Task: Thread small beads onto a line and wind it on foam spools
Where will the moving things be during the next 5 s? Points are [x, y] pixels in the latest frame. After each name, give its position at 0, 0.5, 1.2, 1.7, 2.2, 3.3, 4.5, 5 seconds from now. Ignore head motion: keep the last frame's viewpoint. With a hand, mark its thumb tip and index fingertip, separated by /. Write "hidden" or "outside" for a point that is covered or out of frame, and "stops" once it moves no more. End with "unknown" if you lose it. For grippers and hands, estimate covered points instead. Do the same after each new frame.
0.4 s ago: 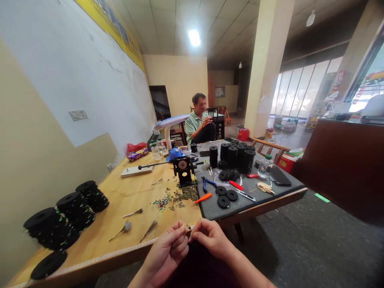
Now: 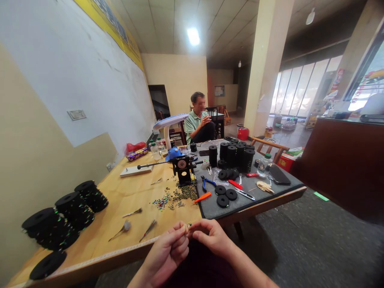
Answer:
thin line with small beads: [188, 226] [188, 229] [188, 230] [188, 233] [189, 231] [188, 231] [193, 250] [190, 260]
left hand: [185, 227]/[182, 233] [185, 228]/[181, 234] [184, 227]/[181, 234] [185, 227]/[180, 234] [189, 229]/[184, 238] [191, 229]/[185, 239] [187, 250]/[182, 259] unknown
right hand: [192, 235]/[188, 233] [190, 233]/[190, 238] [190, 231]/[191, 239] [192, 234]/[191, 240] [191, 231]/[191, 234] [189, 231]/[190, 233] [212, 209]/[211, 211] [222, 205]/[225, 196]

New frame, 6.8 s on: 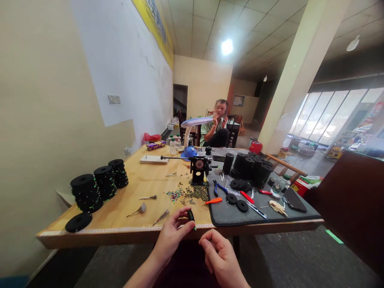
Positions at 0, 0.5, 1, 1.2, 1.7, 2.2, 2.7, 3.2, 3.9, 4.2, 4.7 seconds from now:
black foam spool: [191, 218] [195, 227] [202, 245] [200, 238] [192, 227] [199, 245] [198, 250] [198, 240] [199, 242] [198, 248] [195, 247]
thin line with small beads: [196, 229] [198, 236] [197, 255] [198, 247] [196, 237] [196, 253] [190, 257] [198, 240] [200, 245] [200, 247] [201, 251]
left hand: [193, 221]/[191, 208] [199, 229]/[198, 219] [201, 246]/[207, 234] [197, 238]/[199, 226] [196, 229]/[191, 221] [199, 245]/[200, 238] [195, 248]/[196, 245] [199, 242]/[199, 238] [201, 239]/[194, 239] [200, 239]/[197, 242] [197, 234]/[196, 238]
right hand: [203, 237]/[203, 247] [207, 230]/[209, 240] [208, 224]/[209, 232] [206, 233]/[207, 241] [200, 246]/[201, 254] [204, 234]/[203, 240] [205, 237]/[201, 243] [202, 246]/[199, 245] [200, 248]/[198, 248] [199, 255]/[199, 255] [205, 244]/[200, 244]

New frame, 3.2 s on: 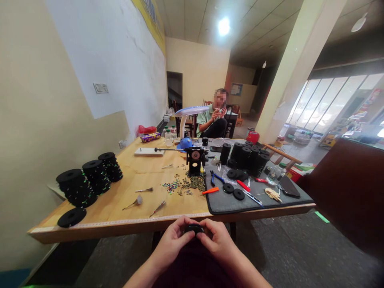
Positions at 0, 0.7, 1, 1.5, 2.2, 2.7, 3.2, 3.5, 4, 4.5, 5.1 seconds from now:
black foam spool: [194, 230] [195, 232] [195, 237] [191, 237] [196, 238] [191, 237] [193, 239] [194, 240] [196, 234] [195, 240] [197, 242]
thin line with small beads: [195, 229] [196, 234] [197, 236] [198, 239] hidden hidden [197, 238] [197, 236] [198, 232] hidden hidden
left hand: [196, 232]/[196, 228] [197, 228]/[191, 228] [196, 228]/[195, 231] [194, 223]/[192, 227] [202, 237]/[196, 237] [191, 232]/[194, 224] [193, 235]/[197, 226] [196, 237]/[195, 232] [190, 234]/[193, 218] [200, 238]/[199, 228] [200, 240]/[201, 233]
right hand: [199, 234]/[196, 234] [198, 236]/[196, 236] [197, 242]/[197, 242] [202, 233]/[197, 233] [200, 242]/[197, 243] [202, 235]/[200, 238] [201, 240]/[193, 236] [203, 237]/[200, 238] [204, 227]/[205, 235] [201, 234]/[198, 237] [201, 233]/[199, 236]

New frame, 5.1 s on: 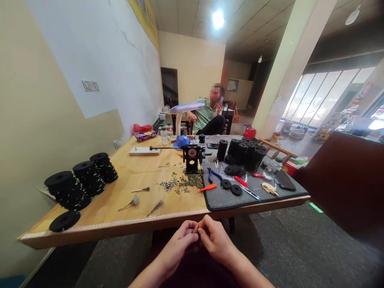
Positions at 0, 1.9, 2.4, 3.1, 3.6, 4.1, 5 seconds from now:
black foam spool: [195, 239] hidden [155, 247] [160, 245] [160, 247] stops
thin line with small beads: hidden hidden [157, 242] [166, 240] [166, 243] [166, 245] hidden
right hand: [200, 230]/[198, 233] [174, 190]/[172, 190] [172, 189]/[172, 191] [169, 235]/[175, 240] [172, 238]/[173, 244] unknown

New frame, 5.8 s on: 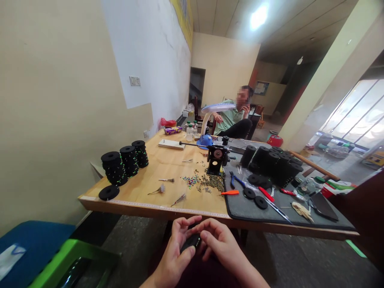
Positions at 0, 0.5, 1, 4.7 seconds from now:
black foam spool: [191, 243] [193, 242] [192, 239] [110, 191]
black foam spool: [260, 202] [260, 202] [260, 202] [249, 233]
left hand: [193, 244]/[191, 225] [191, 242]/[189, 225] [196, 236]/[194, 228] [224, 243]/[221, 239]
right hand: [200, 231]/[197, 232] [201, 230]/[199, 236] [201, 239]/[197, 240] [245, 238]/[245, 233]

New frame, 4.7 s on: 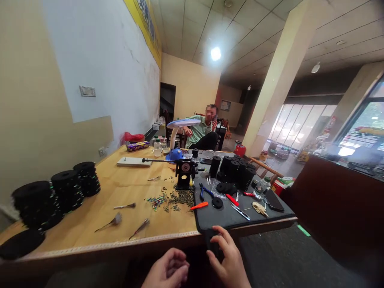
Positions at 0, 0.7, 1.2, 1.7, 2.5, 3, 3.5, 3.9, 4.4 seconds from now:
black foam spool: [214, 243] [190, 258] [218, 232] [228, 213] stops
left hand: [188, 263]/[187, 260] [181, 247]/[183, 251] [161, 242]/[163, 242] [147, 246]/[148, 248] [167, 275]/[173, 268] [166, 272]/[168, 263] [163, 258]/[159, 273] [127, 232]/[127, 232] [135, 228]/[137, 223]
right hand: [212, 250]/[211, 244] [192, 272]/[188, 264] [224, 237]/[217, 234] [227, 216]/[228, 213] [150, 266]/[148, 265] [165, 256]/[163, 263] [165, 265]/[163, 272] [170, 257]/[174, 267] [172, 254]/[173, 261]

